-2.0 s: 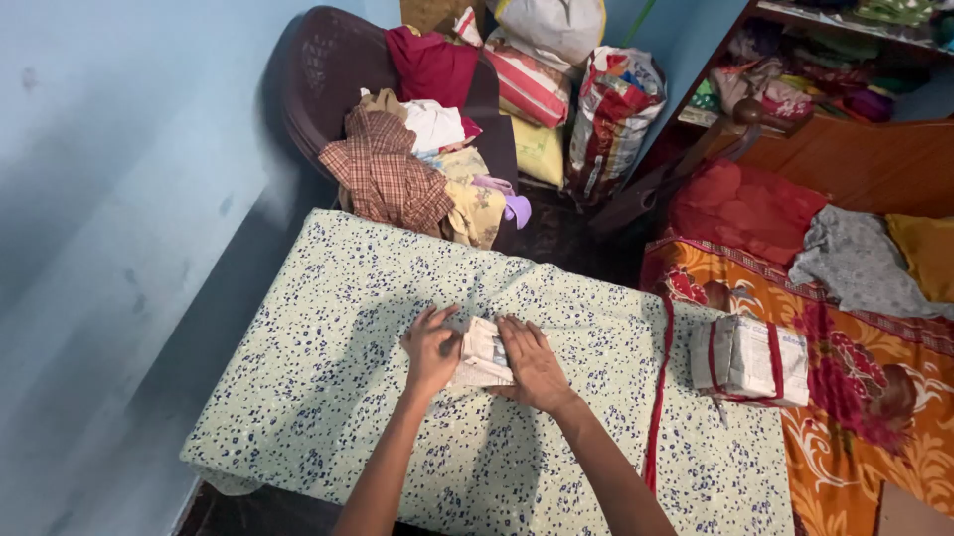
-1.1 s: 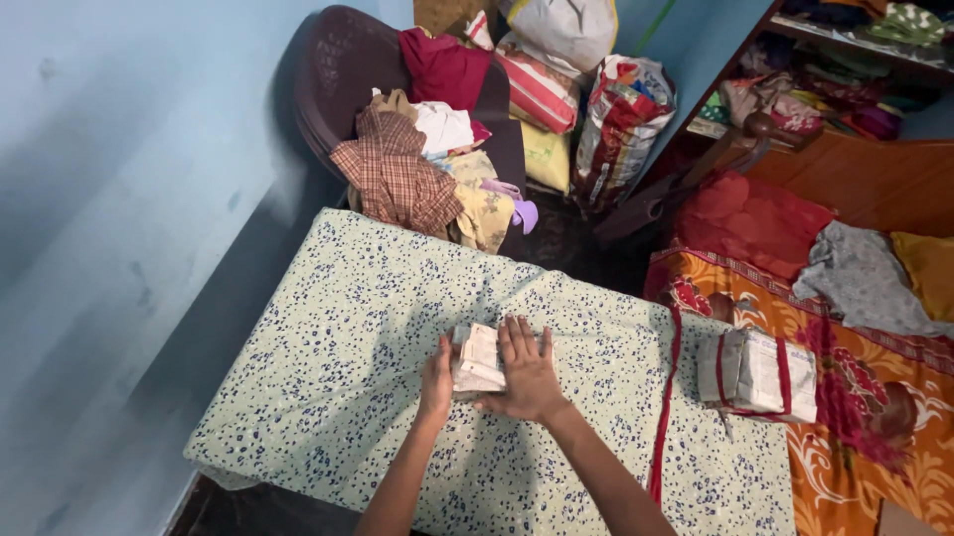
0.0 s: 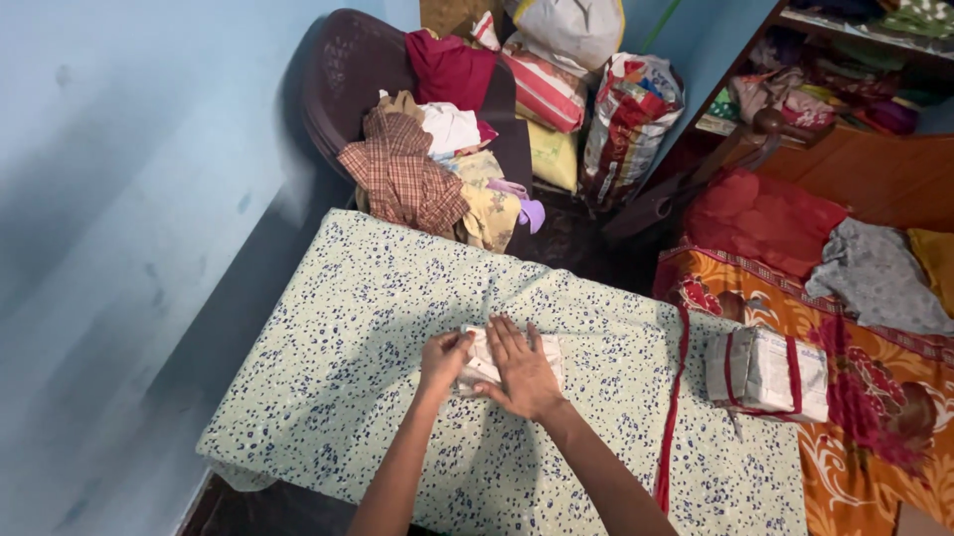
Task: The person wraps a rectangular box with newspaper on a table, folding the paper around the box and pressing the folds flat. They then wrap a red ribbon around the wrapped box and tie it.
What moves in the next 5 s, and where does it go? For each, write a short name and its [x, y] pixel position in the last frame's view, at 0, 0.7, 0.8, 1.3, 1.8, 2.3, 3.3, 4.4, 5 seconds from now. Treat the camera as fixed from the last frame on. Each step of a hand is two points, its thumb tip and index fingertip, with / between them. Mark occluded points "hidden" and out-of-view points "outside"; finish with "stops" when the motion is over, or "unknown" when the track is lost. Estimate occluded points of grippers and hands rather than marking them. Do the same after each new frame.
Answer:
newspaper-wrapped box: [510, 363] [501, 363] [501, 364] [502, 366] [505, 361] [506, 363] [513, 355] [515, 359] [570, 352]
left hand: [475, 329]/[475, 342] [467, 336]/[471, 333] [468, 336]/[471, 334] [470, 345]/[465, 352] [456, 332]/[450, 331] [460, 331]/[448, 318] [465, 328]/[454, 320] [470, 328]/[465, 322] [532, 320]/[522, 317]
right hand: [473, 385]/[491, 323] [469, 358]/[475, 319] [467, 358]/[475, 319] [461, 364]/[474, 319] [460, 366]/[473, 322] [467, 370]/[471, 319] [472, 386]/[464, 320] [519, 363]/[516, 314] [618, 337]/[623, 317]

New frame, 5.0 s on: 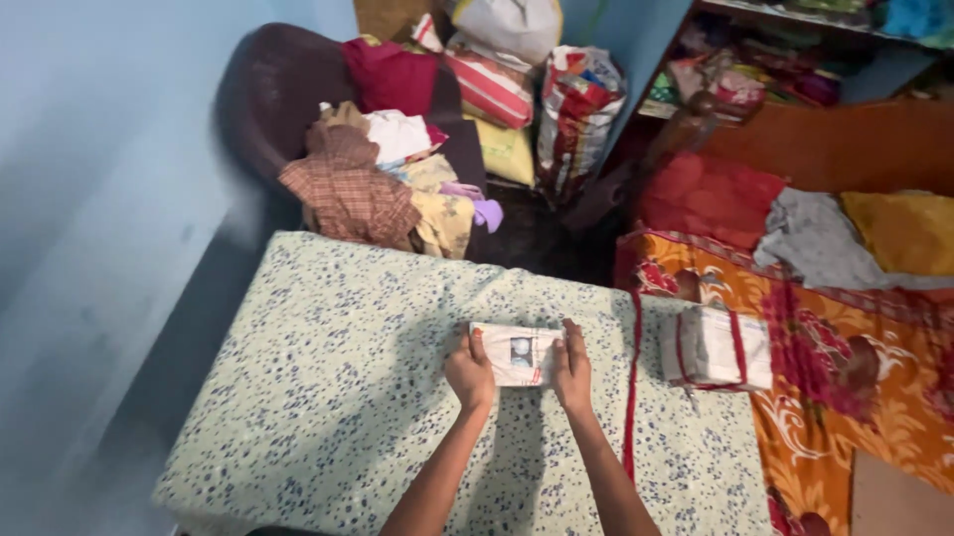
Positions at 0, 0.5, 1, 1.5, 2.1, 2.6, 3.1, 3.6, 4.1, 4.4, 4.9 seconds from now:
newspaper-wrapped box: [517, 356] [543, 354] [543, 356] [544, 363] [535, 363] [540, 356] stops
left hand: [476, 329]/[469, 325] [499, 327]/[492, 323] [500, 327]/[495, 321] [483, 325]/[487, 332] [463, 333]/[484, 318] [512, 329]/[487, 316] [497, 327]/[488, 321] [498, 322]/[487, 317] [497, 325]/[487, 317] [496, 325]/[486, 319] [482, 327]/[482, 317]
right hand: [560, 336]/[565, 316] [552, 348]/[571, 313] [517, 360]/[526, 320] [503, 364]/[498, 321] [488, 362]/[488, 322] [527, 335]/[536, 293] [533, 328]/[524, 295] [553, 342]/[571, 308] [546, 342]/[569, 308] [514, 349]/[527, 312] [504, 350]/[510, 312]

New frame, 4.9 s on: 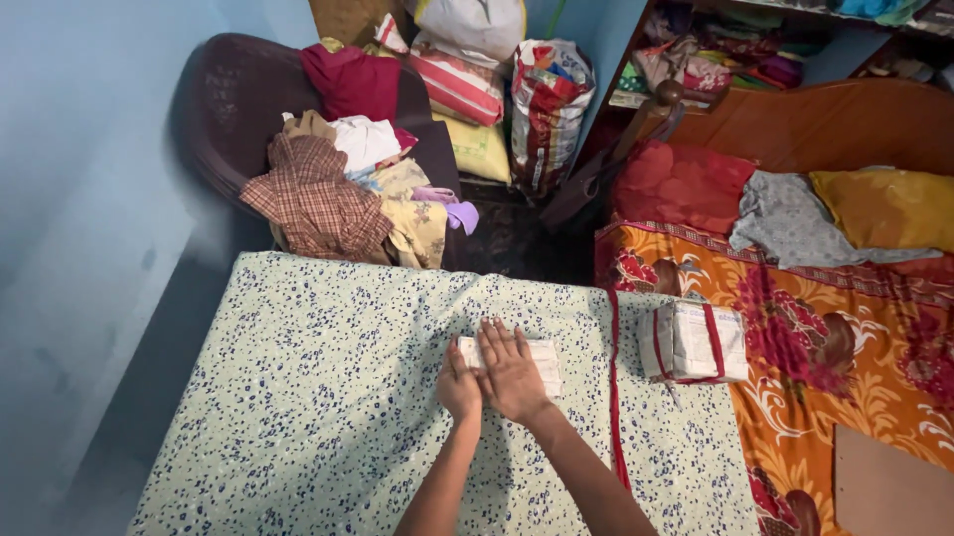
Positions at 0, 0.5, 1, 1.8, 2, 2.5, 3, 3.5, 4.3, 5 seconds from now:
newspaper-wrapped box: [510, 366] [510, 368] [509, 371] [515, 376] [513, 376] [513, 375] [510, 371] [506, 370] [502, 370] [530, 356]
left hand: [453, 345]/[453, 333] [470, 339]/[455, 335] [468, 343]/[460, 336] [476, 343]/[463, 339] [473, 343]/[461, 339] [473, 341]/[463, 340] [493, 387]/[489, 333] [451, 424]/[480, 350] [426, 364]/[482, 361] [479, 355]/[488, 345]
right hand: [475, 368]/[481, 327] [469, 380]/[473, 327] [472, 389]/[474, 331] [487, 398]/[527, 341] [479, 416]/[512, 344] [474, 408]/[483, 346] [468, 396]/[477, 339] [465, 403]/[483, 338] [548, 394]/[542, 349] [587, 333]/[578, 317]

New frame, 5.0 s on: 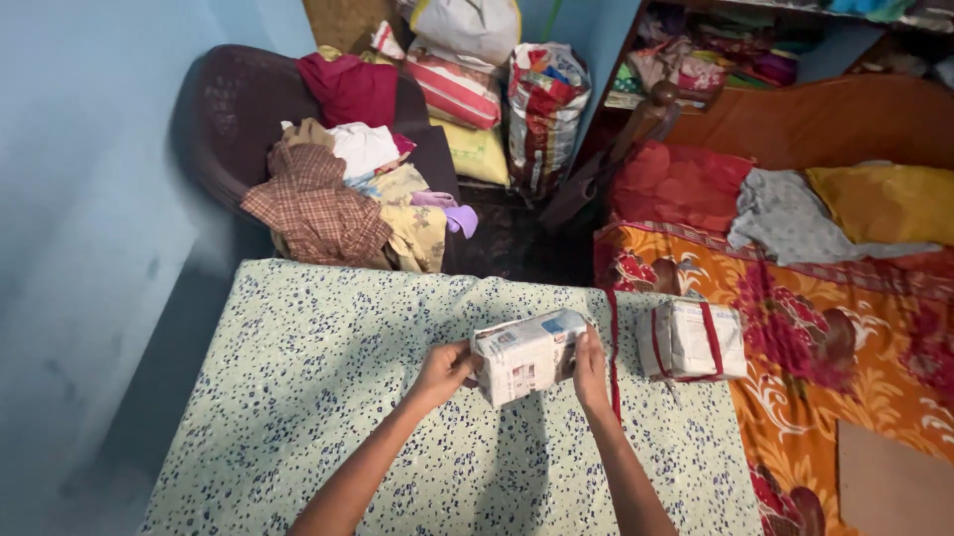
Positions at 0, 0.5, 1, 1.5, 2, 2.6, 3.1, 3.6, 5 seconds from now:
newspaper-wrapped box: [529, 357] [508, 367] [502, 369] [514, 369] [514, 370] [518, 370] [517, 377] [526, 371] [511, 379]
left hand: [479, 357]/[487, 347] [458, 354]/[464, 370] [456, 342]/[449, 329] [561, 351]/[531, 318] [508, 350]/[487, 319] [499, 351]/[456, 328] [499, 374]/[490, 362] [500, 393]/[474, 350] [480, 400]/[460, 361]
right hand: [585, 333]/[576, 318] [541, 338]/[555, 345] [536, 340]/[555, 352] [544, 342]/[560, 350] [531, 347]/[537, 312] [534, 347]/[568, 317] [537, 352]/[573, 333] [555, 393]/[557, 348] [488, 415]/[494, 362]

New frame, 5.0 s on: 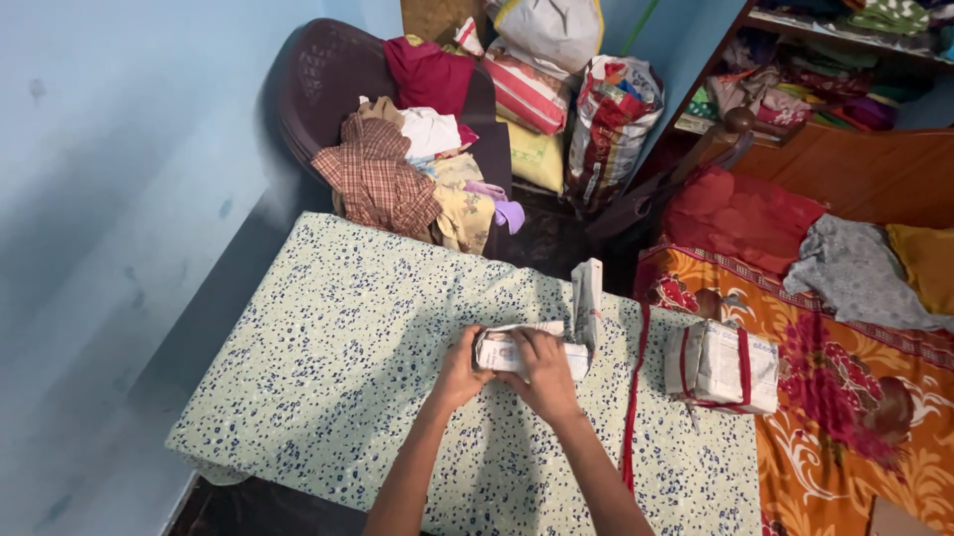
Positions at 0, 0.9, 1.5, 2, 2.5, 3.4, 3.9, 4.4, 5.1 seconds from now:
left hand: [496, 368]/[484, 327] [498, 368]/[484, 334] [497, 367]/[484, 329] [492, 379]/[498, 329] [489, 367]/[503, 330] [486, 310]/[504, 338] [509, 342]/[496, 327] [499, 379]/[489, 336] [493, 387]/[485, 348]
right hand: [500, 379]/[516, 330] [484, 384]/[503, 333] [505, 376]/[533, 319] [503, 368]/[521, 322] [509, 376]/[518, 323] [525, 375]/[523, 342] [530, 387]/[525, 367] [501, 405]/[504, 389] [507, 384]/[522, 342]

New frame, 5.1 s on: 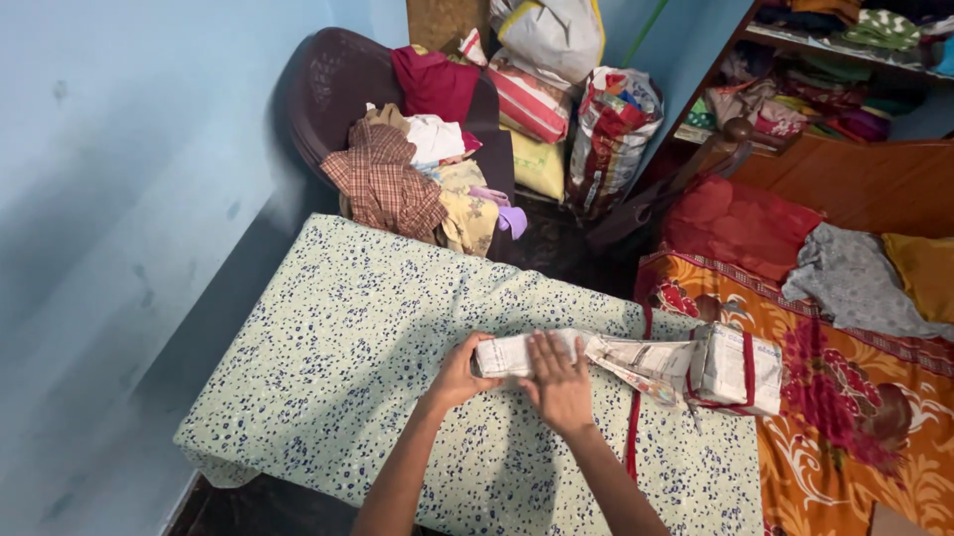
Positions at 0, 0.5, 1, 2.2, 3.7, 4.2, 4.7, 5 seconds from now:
left hand: [503, 381]/[495, 342] [500, 384]/[493, 344] [502, 387]/[493, 343] [521, 385]/[501, 346] [518, 395]/[498, 349] [528, 405]/[508, 336] [512, 399]/[525, 363] [529, 398]/[519, 369]
right hand: [516, 378]/[531, 337] [516, 383]/[520, 364] [531, 383]/[525, 373] [535, 390]/[551, 370] [552, 388]/[546, 379] [561, 380]/[544, 370] stops

